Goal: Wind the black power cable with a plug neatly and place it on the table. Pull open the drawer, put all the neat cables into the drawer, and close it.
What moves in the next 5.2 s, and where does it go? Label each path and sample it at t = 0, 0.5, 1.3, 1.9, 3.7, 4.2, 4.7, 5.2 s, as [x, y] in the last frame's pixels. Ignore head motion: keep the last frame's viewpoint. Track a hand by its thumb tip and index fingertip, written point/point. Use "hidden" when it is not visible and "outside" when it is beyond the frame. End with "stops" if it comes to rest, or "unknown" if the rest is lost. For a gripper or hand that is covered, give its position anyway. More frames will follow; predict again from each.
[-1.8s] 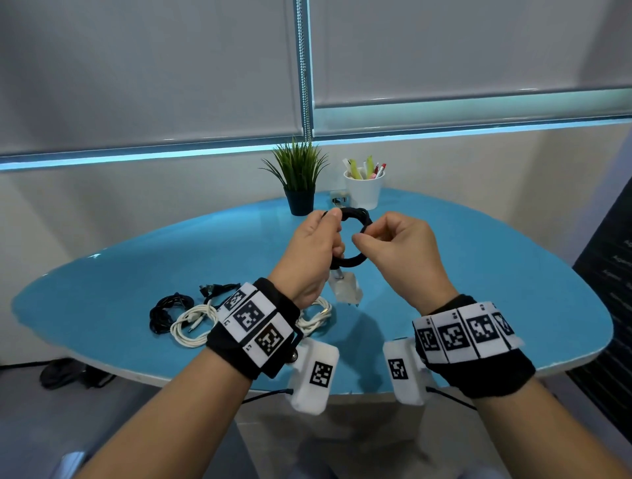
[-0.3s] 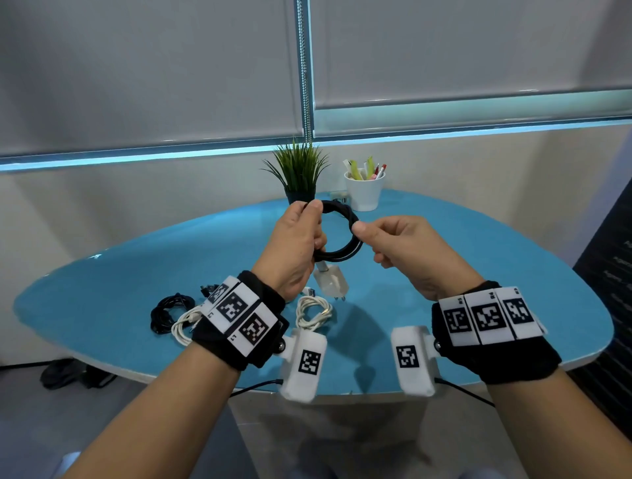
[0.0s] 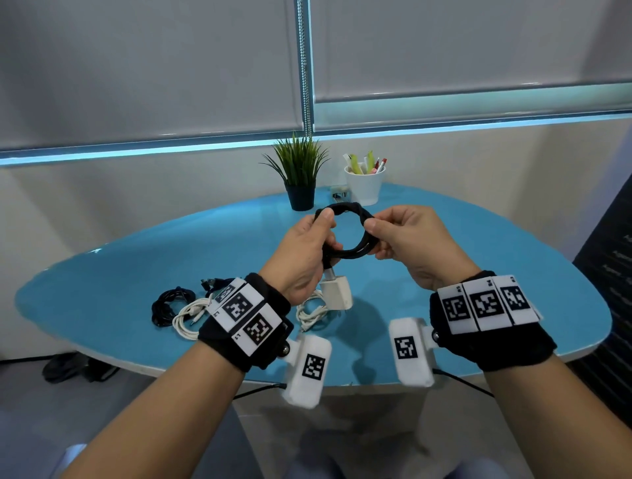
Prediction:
black cable with white plug: [343, 241] [351, 261] [360, 300] stops
gray drawer with black interior: hidden hidden hidden [341, 418] [330, 392] [333, 410] [331, 446] outside
left hand: [329, 209]/[337, 224] [342, 284]/[331, 245] [363, 334]/[357, 308] [334, 361]/[337, 358] [243, 371]/[229, 381] [248, 388]/[224, 403] [260, 468]/[240, 466] outside
right hand: [366, 222]/[367, 228] [374, 249]/[376, 255] [387, 296]/[376, 296] [371, 317]/[365, 322] [405, 368]/[419, 370] [408, 383]/[422, 400] [390, 459]/[399, 448] outside

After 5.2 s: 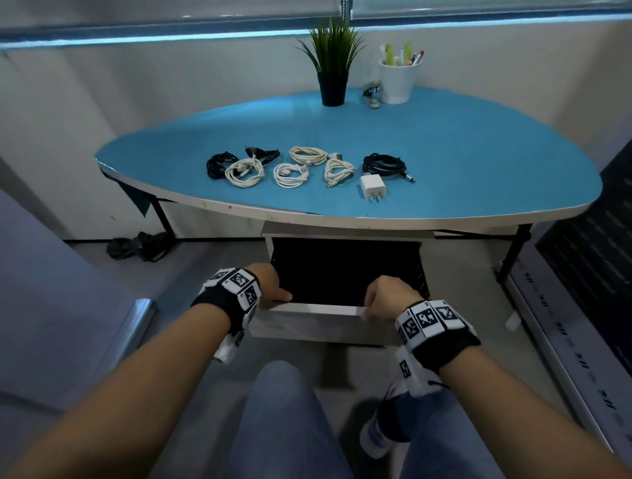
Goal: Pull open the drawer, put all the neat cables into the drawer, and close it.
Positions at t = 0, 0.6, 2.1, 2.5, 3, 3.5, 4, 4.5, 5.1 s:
black cable with white plug: [382, 171] [382, 171] [349, 250] [347, 288] [341, 340] [342, 328] stops
gray drawer with black interior: [345, 283] [348, 297] stops
small cream coiled cable: [339, 172] [339, 172] [311, 280] [303, 312] [304, 335] [297, 335] [292, 326] stops
white coiled cable: [290, 175] [290, 175] [290, 175] [290, 175] [290, 175] [290, 175] [290, 175] [300, 175] [301, 194]
left hand: [291, 295]/[270, 291] [296, 255]/[280, 262] [311, 290]/[307, 288] [306, 311]/[300, 308] [289, 334]/[293, 329] [282, 333]/[279, 338] [284, 225]/[279, 231] [295, 188]/[292, 182] [297, 201]/[287, 203]
right hand: [361, 318]/[366, 310] [354, 242]/[373, 250] [359, 267]/[341, 245] [351, 302]/[340, 286] [352, 334]/[339, 324] [334, 314]/[329, 319] [310, 207]/[316, 213] [327, 164]/[315, 153] [322, 159]/[329, 161]

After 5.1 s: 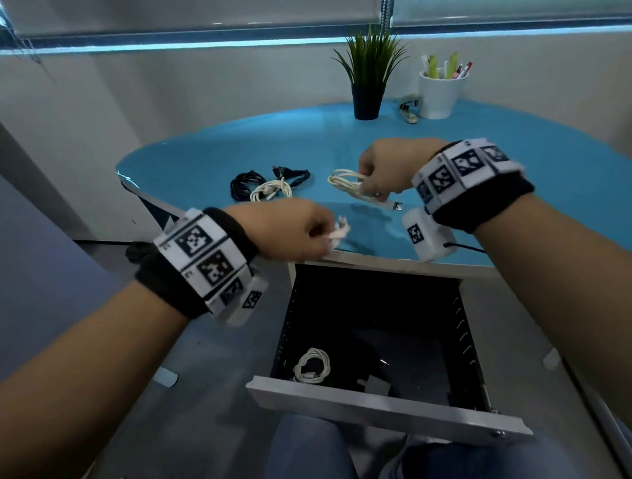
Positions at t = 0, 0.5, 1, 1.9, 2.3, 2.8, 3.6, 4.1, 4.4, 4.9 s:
white coiled cable: [338, 232] [347, 321] [338, 318] [324, 314] stops
cream coiled USB cable: [354, 185] [389, 336] [410, 359] [407, 347] stops
large cream coiled cable: [271, 192] [271, 192] [271, 192] [278, 193] [274, 175] [324, 299] [339, 308] [346, 313] stops
small black bundled cable: [291, 177] [291, 177] [291, 177] [288, 175] [297, 185] [315, 209] hidden hidden hidden hidden
left hand: [334, 243]/[322, 244] [338, 328]/[330, 328] [337, 344]/[323, 335] [277, 210]/[276, 208] [272, 189]/[264, 195] [318, 304]/[307, 307] [343, 323]/[353, 304] [334, 323]/[335, 312] [302, 278]/[296, 282] [253, 201]/[256, 185]
right hand: [362, 189]/[369, 191] [414, 342]/[417, 342] [413, 333]/[414, 340] [313, 175]/[312, 180] [309, 200]/[312, 192] [316, 200]/[316, 199] [398, 314]/[392, 308] [383, 314]/[380, 316] [341, 271]/[347, 280] [320, 246]/[322, 228]

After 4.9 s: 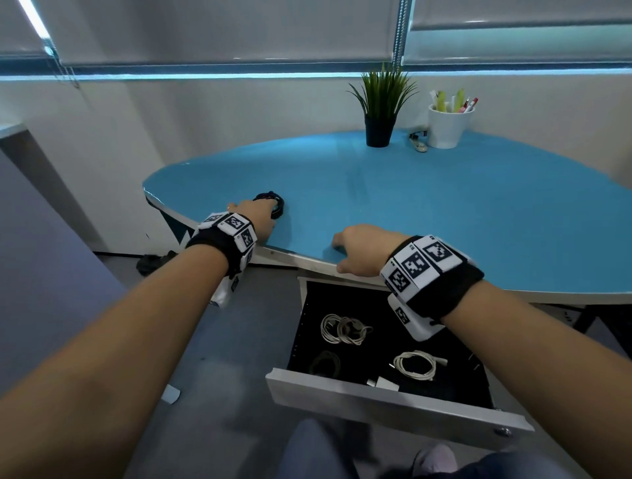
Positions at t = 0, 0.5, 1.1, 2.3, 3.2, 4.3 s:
gray drawer with black interior: [389, 358] [389, 358] [389, 358] [389, 358] [389, 315] [387, 303]
black coiled cable: [271, 204] [292, 214] [395, 300] hidden hidden hidden
left hand: [272, 219]/[275, 205] [288, 221]/[286, 220] [354, 322]/[359, 311] [344, 404]/[347, 388] [341, 344]/[326, 317] [340, 320]/[310, 287]
right hand: [336, 264]/[338, 247] [328, 250]/[327, 210] [401, 307]/[396, 303] [440, 343]/[441, 348] [424, 352]/[445, 337] [424, 328]/[439, 316]

